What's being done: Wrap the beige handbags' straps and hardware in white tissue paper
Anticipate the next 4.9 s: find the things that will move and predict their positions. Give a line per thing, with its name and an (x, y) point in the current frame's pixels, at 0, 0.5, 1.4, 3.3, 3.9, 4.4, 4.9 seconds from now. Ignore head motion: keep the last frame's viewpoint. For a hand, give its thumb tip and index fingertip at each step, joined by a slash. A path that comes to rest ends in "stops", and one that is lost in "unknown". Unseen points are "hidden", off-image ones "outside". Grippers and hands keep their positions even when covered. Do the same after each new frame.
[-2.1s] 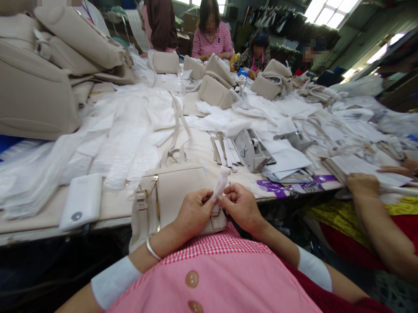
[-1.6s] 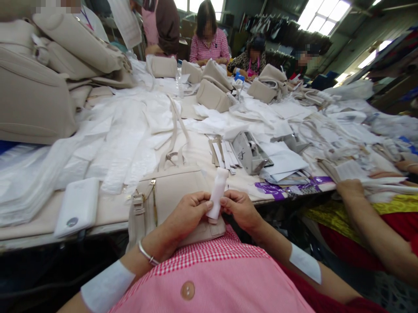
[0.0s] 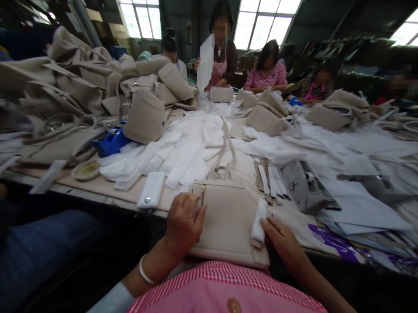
beige handbag with straps: (227, 222) (236, 223) (247, 231) hidden (234, 229) (235, 229) (238, 229)
small white tissue wrap: (259, 221) (262, 217) (272, 201) stops
small white tissue wrap: hidden hidden hidden (289, 124) (216, 212) (219, 202) (214, 203)
left hand: (207, 207)/(205, 200) (216, 208)/(215, 209) (230, 197)/(230, 199) unknown
right hand: (261, 220)/(262, 229) (261, 216)/(254, 214) (225, 188)/(229, 200) (298, 123)/(296, 126) (220, 203)/(211, 190) (216, 186)/(211, 182) (219, 185)/(218, 183)

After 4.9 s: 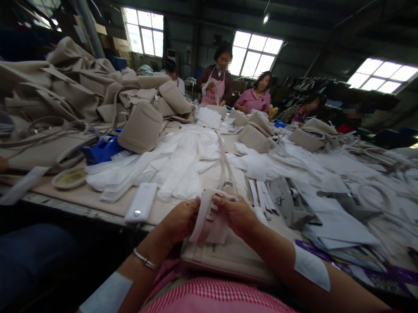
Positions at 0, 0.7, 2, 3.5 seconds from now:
beige handbag with straps: (232, 245) (231, 244) (231, 227) (236, 242)
small white tissue wrap: (209, 218) (215, 220) (215, 216) (218, 216)
left hand: (202, 197)/(214, 203) (218, 206)/(223, 211) unknown
right hand: (214, 200)/(213, 198) (215, 203)/(215, 208) (214, 205)/(218, 210) (225, 208)/(221, 208)

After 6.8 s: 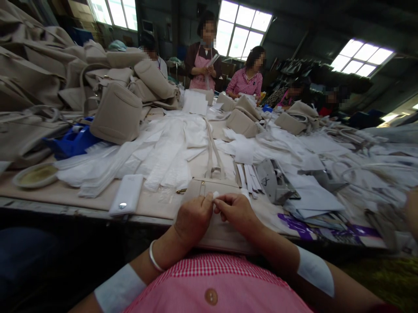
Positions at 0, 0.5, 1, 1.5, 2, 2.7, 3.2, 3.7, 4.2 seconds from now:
small white tissue wrap: (215, 197) (212, 196) (202, 205) (206, 201) (203, 207) (203, 205) stops
left hand: (211, 204)/(212, 195) (210, 199)/(214, 196) (208, 194)/(214, 195) (209, 195)/(216, 195) (196, 211)/(198, 222) (198, 211)/(198, 222) (195, 219)/(202, 225) (196, 217)/(200, 225) (195, 222)/(204, 228)
right hand: (215, 200)/(215, 208) (213, 197)/(218, 193) (209, 193)/(210, 202) (209, 196)/(209, 202) (211, 195)/(215, 203) (201, 211)/(199, 210) (201, 207)/(204, 212) (200, 213)/(199, 211) (197, 212)/(200, 219)

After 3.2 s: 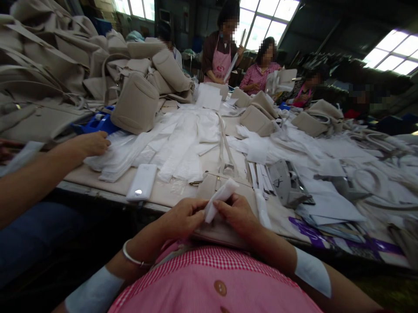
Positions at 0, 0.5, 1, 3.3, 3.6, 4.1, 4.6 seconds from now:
beige handbag with straps: (229, 224) (228, 224) (228, 224) (237, 207) (240, 209) (228, 220) (228, 218)
small white tissue wrap: (220, 199) (218, 199) (220, 199) (218, 192) (219, 190) (224, 190) (222, 189)
left hand: (209, 212)/(215, 219) (210, 210)/(213, 218) (209, 215)/(217, 221) (215, 203)/(211, 204) (214, 203)/(212, 210) (210, 206)/(210, 213) (209, 205)/(209, 200)
right hand: (215, 201)/(216, 206) (215, 207)/(212, 205) (210, 205)/(212, 213) (303, 203)/(306, 205) (293, 195)/(291, 196) (214, 199)/(218, 212) (212, 201)/(215, 212)

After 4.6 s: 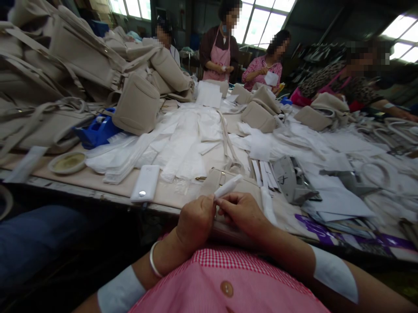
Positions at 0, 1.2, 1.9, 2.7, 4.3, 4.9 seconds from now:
beige handbag with straps: (233, 217) (241, 213) (239, 205) (232, 205) (244, 197) (240, 201)
small white tissue wrap: (227, 188) (218, 186) (206, 180) (204, 186) hidden hidden
left hand: (213, 205)/(214, 200) (212, 196)/(216, 202) (209, 182)/(203, 197) (206, 184)/(204, 192) unknown
right hand: (217, 201)/(220, 211) (215, 199)/(214, 205) (239, 155)/(240, 161) (224, 148)/(223, 152) (239, 154)/(229, 152) unknown

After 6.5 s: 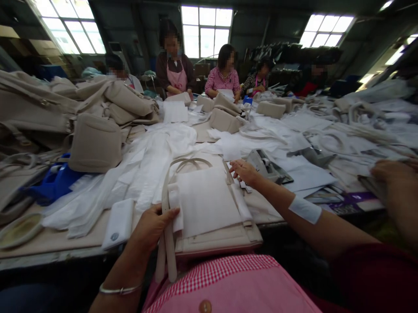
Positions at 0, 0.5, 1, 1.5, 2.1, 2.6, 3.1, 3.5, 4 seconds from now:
beige handbag with straps: (212, 230) (217, 230) (218, 234) (218, 243) (216, 235) (208, 240) (209, 245) (211, 241) (212, 243)
small white tissue wrap: (241, 203) (246, 201) (242, 205) (246, 205) (245, 212) (245, 212) hidden hidden hidden
small white tissue wrap: (175, 208) (186, 205) (194, 209) (190, 214) (183, 213) (178, 223) (149, 283) stops
left hand: (179, 208)/(177, 207) (188, 207)/(184, 207) (195, 212)/(189, 214) (193, 214)/(188, 217) (188, 218)/(186, 215) (173, 209)/(176, 211) (177, 198)/(181, 212) (180, 203)/(184, 210) (186, 208)/(190, 218)
right hand: (231, 164)/(228, 171) (246, 180)/(240, 179) (239, 201)/(239, 202) (243, 207)/(243, 212) (233, 192)/(233, 196) (189, 227)/(189, 225) (170, 194)/(176, 203) (177, 183)/(185, 185) (175, 197)/(177, 200)

